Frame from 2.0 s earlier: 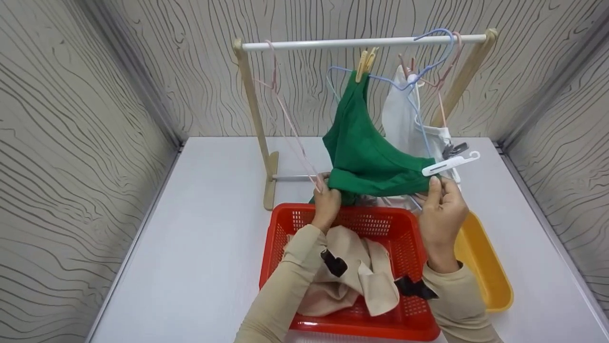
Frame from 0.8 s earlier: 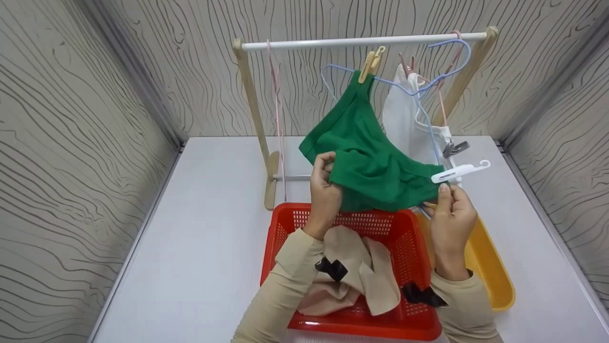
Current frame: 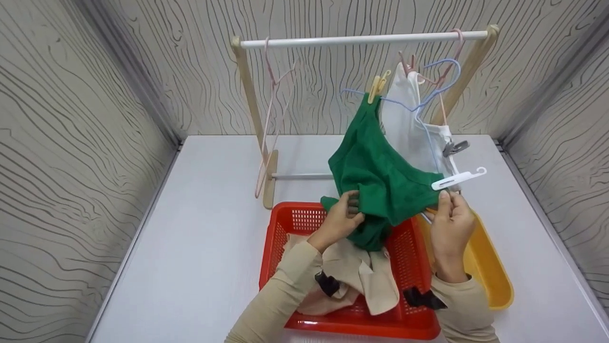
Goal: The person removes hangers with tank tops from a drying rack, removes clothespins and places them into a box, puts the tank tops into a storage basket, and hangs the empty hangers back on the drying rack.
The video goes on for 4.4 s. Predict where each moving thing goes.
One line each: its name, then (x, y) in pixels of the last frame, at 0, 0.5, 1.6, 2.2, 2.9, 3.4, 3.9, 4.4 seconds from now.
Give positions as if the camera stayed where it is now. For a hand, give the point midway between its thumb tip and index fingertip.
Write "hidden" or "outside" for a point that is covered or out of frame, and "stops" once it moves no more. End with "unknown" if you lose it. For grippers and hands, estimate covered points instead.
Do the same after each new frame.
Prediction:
green tank top: (376, 179) (374, 182) (369, 182) (369, 183) (366, 184) (363, 198) (359, 215) (358, 223)
blue wire hanger: (415, 110) (410, 108) (403, 113) (405, 113) (398, 113) (384, 122) (385, 129) (377, 138)
white clothespin: (457, 179) (454, 179) (450, 180) (454, 180) (453, 180) (446, 183) (449, 187) (447, 191)
tan clothespin: (377, 88) (371, 87) (365, 93) (364, 93) (356, 91) (336, 105) (342, 113) (326, 125)
left hand: (369, 210) (349, 207) (348, 211) (351, 214) (357, 216) (362, 243) (360, 279) (360, 298)
right hand: (447, 199) (445, 201) (441, 201) (444, 203) (444, 203) (440, 207) (443, 210) (444, 214)

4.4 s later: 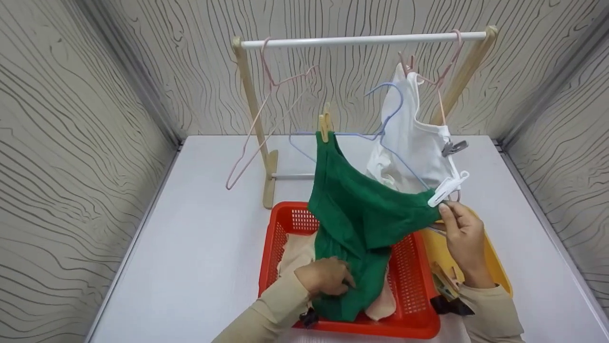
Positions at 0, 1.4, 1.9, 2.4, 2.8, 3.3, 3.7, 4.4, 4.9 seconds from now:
green tank top: (358, 223) (353, 243) (353, 250) stops
blue wire hanger: (377, 138) (353, 177) (346, 187) (341, 195) (344, 196) (349, 196) (354, 197) (354, 193) (353, 191)
white clothespin: (446, 191) (431, 202) (424, 208) (422, 209) (423, 210) stops
tan clothespin: (325, 125) (297, 171) (288, 186) (283, 194) (282, 198) (284, 197) (289, 200) stops
left hand: (359, 298) (310, 223) (289, 206) (292, 209) (293, 214) (294, 214) stops
right hand: (443, 214) (435, 224) (429, 228) (427, 229) (428, 230) (431, 222) (435, 212) (432, 221) (432, 226)

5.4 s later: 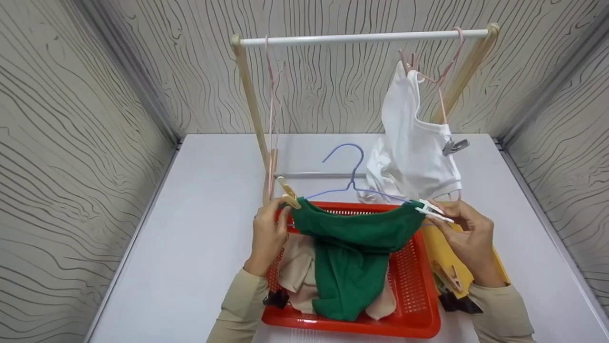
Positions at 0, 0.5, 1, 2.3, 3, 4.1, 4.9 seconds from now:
white clothespin: (432, 211) (437, 213) (440, 214) (455, 230) (459, 243) (462, 265) (460, 265)
right hand: (440, 225) (447, 225) (450, 226) (461, 239) (462, 252) (474, 277) (473, 275)

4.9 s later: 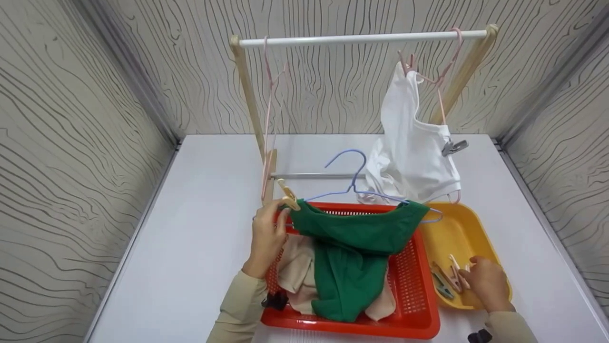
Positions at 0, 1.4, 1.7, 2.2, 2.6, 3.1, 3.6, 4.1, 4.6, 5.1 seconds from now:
green tank top: (354, 252) (354, 253) (353, 252) (354, 252) (354, 252) (354, 254) (353, 261) (348, 263) stops
blue wire hanger: (352, 191) (353, 191) (353, 191) (354, 192) (356, 192) (357, 192) (359, 194) (362, 196) (364, 199) (365, 201)
right hand: (473, 275) (436, 250) (421, 246) (405, 240) (387, 236) (358, 233) (328, 227) (315, 213) (306, 208) (301, 208)

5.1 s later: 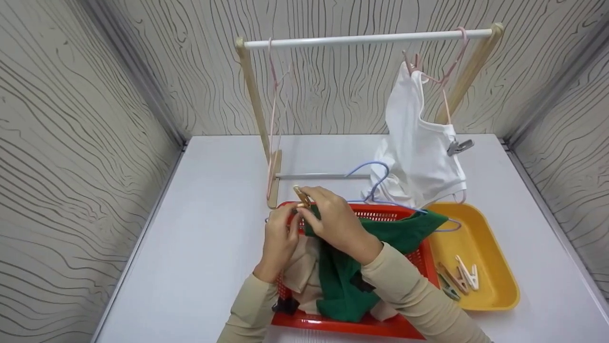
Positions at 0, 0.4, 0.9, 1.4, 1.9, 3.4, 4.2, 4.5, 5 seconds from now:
blue wire hanger: (370, 201) (370, 200) (369, 200) (368, 199) (366, 197) (363, 194) stops
tan clothespin: (303, 198) (301, 200) (300, 204) (301, 206) (302, 208) (320, 220) (337, 228) (347, 233) (366, 235)
right hand: (305, 208) (304, 211) (303, 215) (305, 215) (305, 218) (323, 232) (340, 238) (349, 244) (369, 246)

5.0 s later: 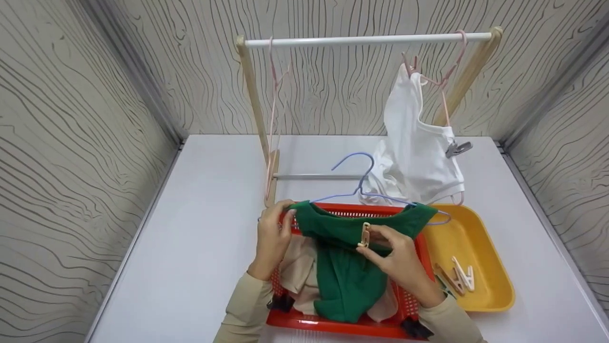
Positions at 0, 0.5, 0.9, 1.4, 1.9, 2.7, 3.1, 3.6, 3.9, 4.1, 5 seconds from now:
tan clothespin: (364, 235) (387, 235) (405, 234) (434, 235) (448, 242) (437, 245) (436, 249) (435, 257) stops
right hand: (367, 247) (388, 247) (408, 246) (436, 246) (452, 246) (438, 254) (441, 257) (445, 260) (445, 260) (446, 257) (452, 241)

